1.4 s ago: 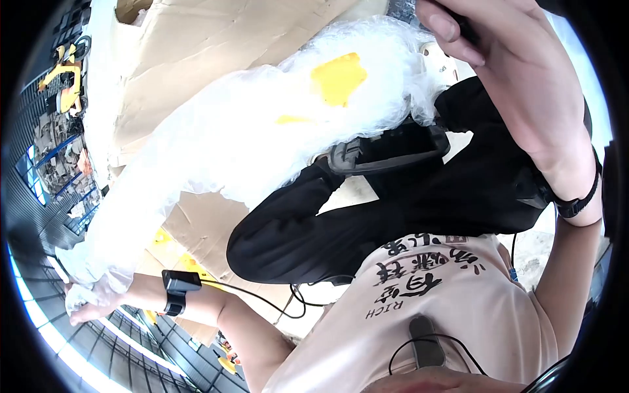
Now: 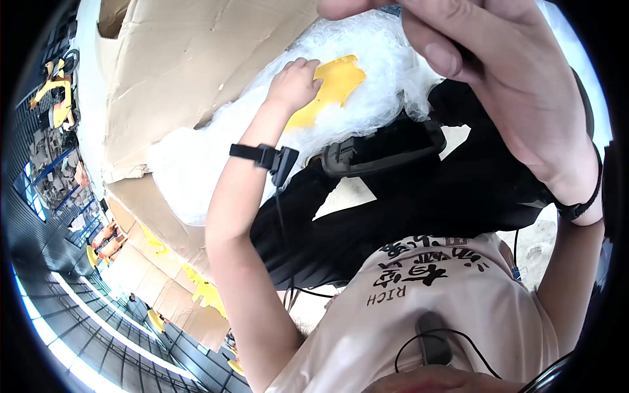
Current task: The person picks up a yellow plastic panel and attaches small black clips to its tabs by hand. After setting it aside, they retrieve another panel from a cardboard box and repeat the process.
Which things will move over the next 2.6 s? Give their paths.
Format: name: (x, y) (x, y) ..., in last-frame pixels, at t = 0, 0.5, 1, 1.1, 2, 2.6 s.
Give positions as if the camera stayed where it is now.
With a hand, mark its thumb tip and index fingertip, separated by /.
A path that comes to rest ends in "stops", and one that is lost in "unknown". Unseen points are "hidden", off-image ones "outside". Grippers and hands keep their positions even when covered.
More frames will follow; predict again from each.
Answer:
yellow plastic panel: (327, 90) (363, 92) (331, 142) (343, 141) (189, 162) (260, 123)
left hand: (321, 80)/(318, 72) (340, 78)/(354, 63) (340, 102)/(357, 72) (310, 130)/(251, 80) (223, 178)/(239, 150) (288, 159)/(251, 107)
right hand: outside/(408, 5) (380, 59)/(379, 33) (404, 98)/(420, 96) (411, 101)/(427, 104) (379, 43)/(328, 39) (332, 79)/(314, 99)

